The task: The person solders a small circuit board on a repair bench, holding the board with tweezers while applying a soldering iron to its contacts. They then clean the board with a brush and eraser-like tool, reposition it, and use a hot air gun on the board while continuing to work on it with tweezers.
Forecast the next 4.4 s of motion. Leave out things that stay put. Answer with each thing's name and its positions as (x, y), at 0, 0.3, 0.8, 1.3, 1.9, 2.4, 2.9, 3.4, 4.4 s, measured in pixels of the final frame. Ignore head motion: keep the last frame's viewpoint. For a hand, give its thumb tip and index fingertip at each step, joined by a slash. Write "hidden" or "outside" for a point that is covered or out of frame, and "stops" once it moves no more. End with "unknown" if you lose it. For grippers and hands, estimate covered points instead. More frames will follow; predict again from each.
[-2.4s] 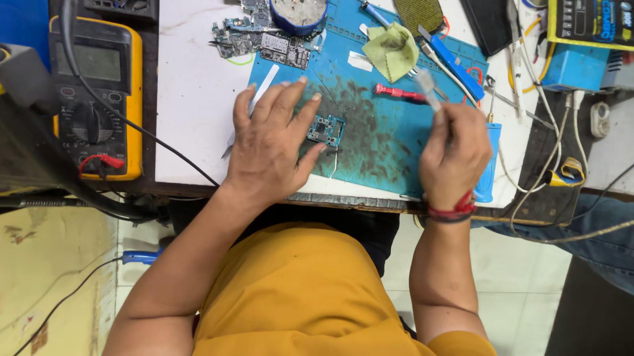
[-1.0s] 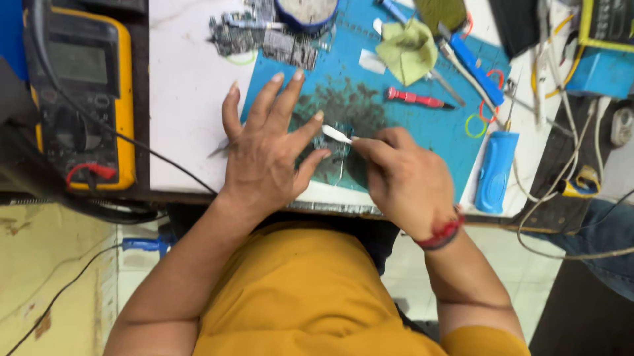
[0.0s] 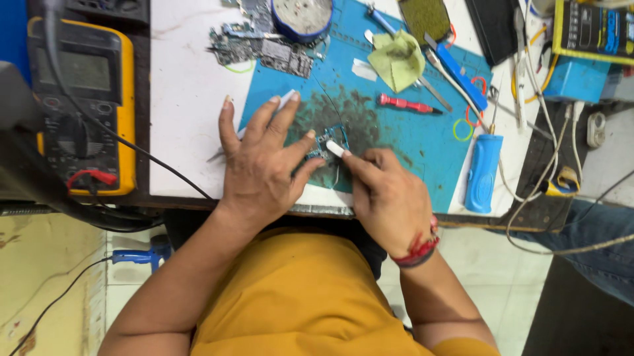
white and red toothbrush: (369, 174) (363, 169) (353, 158) (354, 217) (369, 162) stops
right hand: (353, 172)/(339, 152) (353, 173)/(338, 150) (345, 158)/(331, 133) (343, 215)/(338, 201) (360, 160)/(348, 144) (357, 158)/(346, 146) (357, 160)/(346, 150) (348, 166)/(336, 154) (357, 159)/(345, 146)

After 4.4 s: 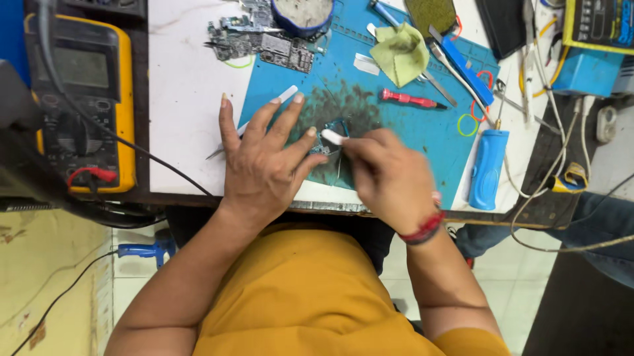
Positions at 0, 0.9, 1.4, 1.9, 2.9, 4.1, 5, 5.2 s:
white and red toothbrush: (371, 159) (375, 196) (385, 198) (379, 155) (404, 151) (387, 140) (370, 159) (370, 135)
right hand: (358, 156)/(346, 143) (354, 188)/(328, 154) (350, 191)/(338, 160) (359, 157)/(356, 150) (388, 138)/(394, 131) (362, 133)/(365, 119) (349, 157)/(337, 143) (354, 124)/(353, 109)

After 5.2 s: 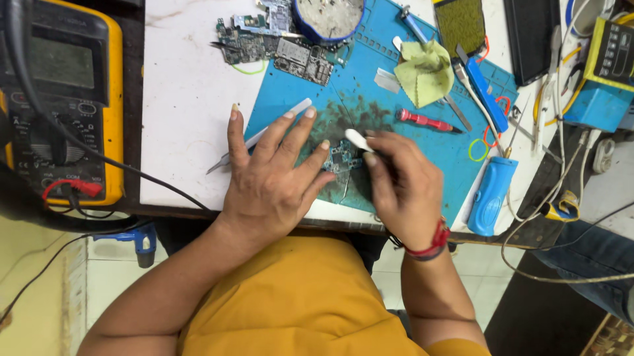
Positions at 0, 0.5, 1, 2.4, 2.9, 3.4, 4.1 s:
white and red toothbrush: (386, 165) (397, 191) (389, 201) (417, 157) stops
blue utility knife: (485, 92) (485, 92) (485, 92) (462, 213) (406, 220) (396, 208) (397, 210)
left hand: (331, 179)/(325, 149) (339, 195)/(327, 140) stops
right hand: (370, 151)/(372, 137) (383, 183)/(384, 171) (373, 201)/(362, 191) (447, 199)/(464, 179) (370, 186)/(376, 171) (359, 177)/(363, 168) (357, 177)/(361, 171)

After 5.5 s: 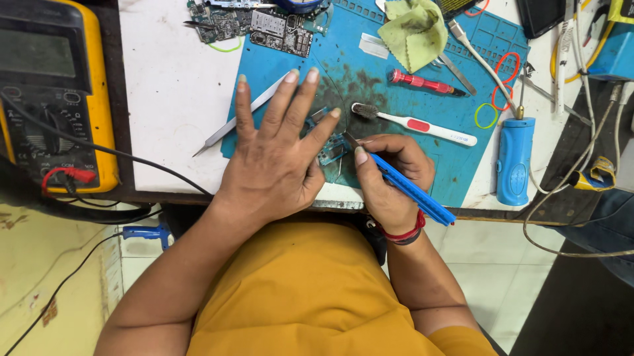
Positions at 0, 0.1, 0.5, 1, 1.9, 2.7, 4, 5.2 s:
blue utility knife: (406, 185) (404, 185) (394, 180) (396, 181) (397, 181) (402, 184) (396, 182) (403, 184)
left hand: (316, 159)/(332, 114) (323, 160)/(317, 118) (322, 158)/(311, 131) (324, 156)/(312, 132) (324, 157)/(313, 132) (332, 155)/(299, 137) (329, 164)/(321, 125) (320, 169)/(319, 115)
right hand: (362, 152)/(370, 145) (361, 151)/(367, 146) (346, 149)/(353, 145) (346, 148)/(353, 145) (347, 148)/(353, 145) (354, 149)/(361, 147) (347, 148)/(353, 145) (356, 149)/(361, 146)

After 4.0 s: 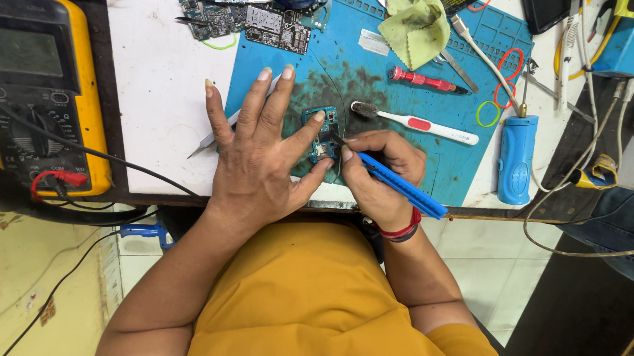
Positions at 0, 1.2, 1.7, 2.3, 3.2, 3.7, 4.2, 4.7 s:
blue utility knife: (397, 182) (405, 184) (399, 180) (398, 180) (400, 183) (384, 207) (409, 225) (400, 249)
left hand: (328, 164)/(320, 123) (319, 169)/(317, 114) (322, 161)/(312, 128) (324, 159)/(314, 132) (326, 159)/(314, 133) (327, 171)/(324, 157) (324, 188)/(309, 181) (330, 219)/(327, 201)
right hand: (347, 148)/(353, 144) (355, 149)/(361, 145) (348, 146)/(355, 144) (346, 147)/(354, 145) (349, 154)/(355, 154) (329, 186)/(338, 179) (358, 203)/(367, 194) (344, 234)/(355, 222)

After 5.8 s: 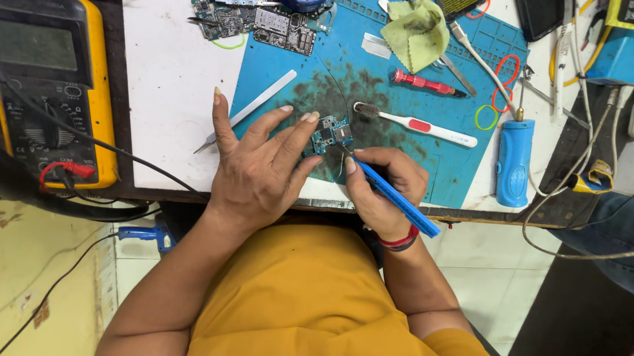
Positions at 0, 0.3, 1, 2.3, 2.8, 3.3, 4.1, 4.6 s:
blue utility knife: (394, 196) (391, 195) (388, 194) (437, 122) (516, 40) stops
black hot air gun with yellow collar: outside outside outside outside outside outside (282, 186) outside
left hand: (319, 158)/(313, 113) (321, 157)/(314, 115) (322, 156)/(315, 116) (313, 161)/(314, 123) (300, 181)/(282, 147) (42, 174)/(5, 171) (254, 292)/(238, 286) outside
right hand: (351, 159)/(358, 154) (347, 161)/(353, 154) (344, 161)/(351, 153) (401, 138)/(415, 140) (415, 137)/(436, 128) (345, 182)/(354, 180) (263, 219)/(232, 206) (244, 178)/(217, 159)

